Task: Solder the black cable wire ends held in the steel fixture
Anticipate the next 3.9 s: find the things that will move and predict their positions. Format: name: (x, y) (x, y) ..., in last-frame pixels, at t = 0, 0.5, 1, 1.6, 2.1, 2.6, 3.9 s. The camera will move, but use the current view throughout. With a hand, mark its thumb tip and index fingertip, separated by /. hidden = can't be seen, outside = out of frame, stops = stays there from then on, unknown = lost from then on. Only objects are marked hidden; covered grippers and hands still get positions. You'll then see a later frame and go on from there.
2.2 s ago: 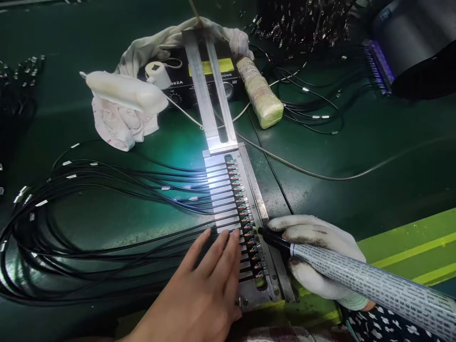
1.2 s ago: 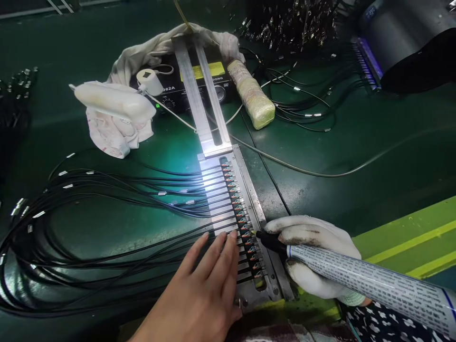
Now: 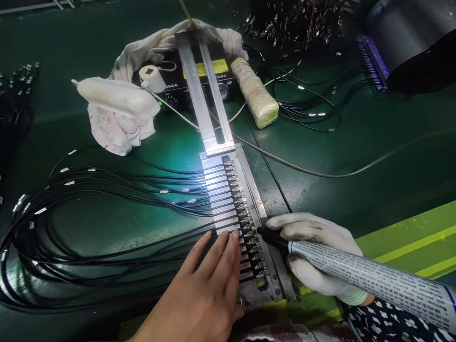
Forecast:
pen-shaped syringe tool with black tip: (348, 269) (370, 287) (357, 284) (359, 286) (361, 288) (357, 283) (366, 302)
looped bundle of black cables: (97, 228) (95, 232) (96, 232) (97, 231) (97, 231) (96, 231) (94, 238)
left hand: (251, 303)/(243, 252) (248, 306)/(242, 256) (249, 308)/(243, 257) (250, 307)/(244, 254) (248, 306)/(244, 254) (249, 307)/(244, 254) (248, 312)/(248, 269)
right hand: (284, 258)/(282, 240) (304, 273)/(302, 250) (291, 268)/(286, 251) (292, 270)/(289, 254) (292, 270)/(289, 256) (292, 267)/(288, 251) (292, 283)/(290, 263)

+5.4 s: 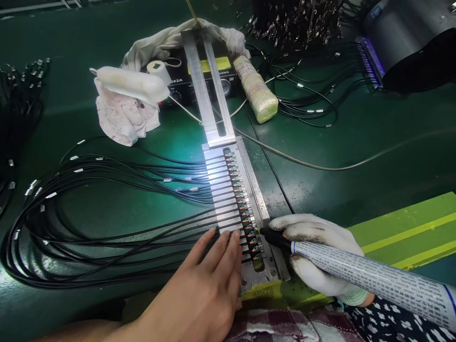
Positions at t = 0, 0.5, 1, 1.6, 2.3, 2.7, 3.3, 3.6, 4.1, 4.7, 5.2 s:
pen-shaped syringe tool with black tip: (351, 269) (349, 268) (366, 293) (359, 290) (361, 293) (359, 290) (357, 287) (374, 316) (361, 302) stops
left hand: (249, 290)/(245, 252) (245, 290)/(245, 252) (247, 300)/(247, 259) (250, 302)/(248, 261) (250, 303)/(247, 262) (250, 303)/(247, 262) (249, 301)/(248, 262) (252, 307)/(250, 265) stops
right hand: (288, 256)/(285, 241) (287, 255)/(284, 240) (299, 271)/(297, 256) (292, 268)/(288, 254) (297, 270)/(291, 259) (295, 269)/(290, 256) (293, 270)/(290, 254) (308, 291)/(303, 275) (297, 280)/(291, 265) (302, 278)/(294, 268) (300, 276)/(294, 265)

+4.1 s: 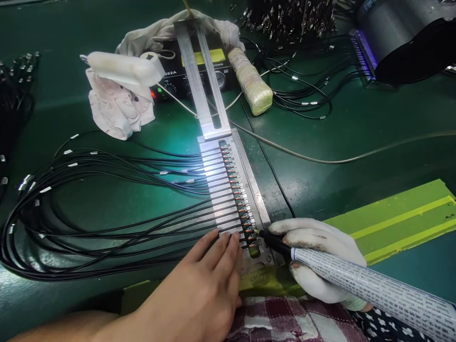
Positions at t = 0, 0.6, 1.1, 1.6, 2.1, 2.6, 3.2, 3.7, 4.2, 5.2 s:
pen-shaped syringe tool with black tip: (349, 276) (352, 278) (350, 275) (350, 274) (358, 281) (357, 300) (360, 297) (362, 297) (359, 292) (365, 312)
left hand: (249, 292)/(246, 254) (247, 292)/(245, 256) (249, 290)/(244, 255) (249, 291)/(245, 257) (249, 292)/(246, 256) (248, 296)/(250, 262) (248, 296)/(250, 263) (250, 297)/(250, 262) (249, 297)/(249, 262) (253, 303)/(255, 270)
right hand: (290, 261)/(284, 247) (295, 259)/(287, 250) (293, 258)/(287, 247) (292, 257)/(286, 245) (297, 263)/(292, 249) (296, 275)/(289, 262) (296, 277)/(291, 261) (296, 276)/(291, 260) (297, 268)/(290, 256) (300, 285)/(294, 271)

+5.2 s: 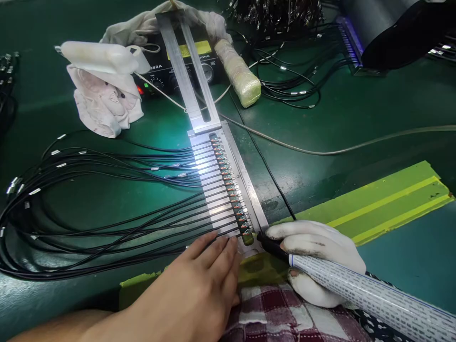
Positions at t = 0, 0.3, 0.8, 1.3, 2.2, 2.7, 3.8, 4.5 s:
pen-shaped syringe tool with black tip: (348, 284) (348, 282) (351, 286) (349, 284) (349, 282) (351, 287) (413, 131) outside
slotted steel cable fixture: (228, 190) (228, 190) (228, 190) (228, 190) (228, 190) (229, 190) (231, 184) (216, 142)
looped bundle of black cables: (90, 206) (89, 206) (89, 206) (88, 206) (87, 206) (88, 207) (15, 180) (66, 122)
tape-wrapped cylindrical block: (238, 73) (238, 73) (238, 73) (238, 73) (238, 73) (238, 73) (238, 73) (250, 144)
left hand: (245, 286)/(248, 257) (245, 287)/(247, 257) (244, 289)/(246, 256) (244, 286)/(247, 257) (244, 286)/(248, 256) (247, 288)/(248, 256) (248, 193)/(242, 187) (236, 156)/(252, 138)
right hand: (289, 266)/(283, 253) (289, 266)/(283, 253) (293, 270)/(285, 255) (287, 267)/(281, 252) (287, 266)/(282, 252) (293, 269)/(284, 257) (419, 112)/(377, 120) outside/(450, 44)

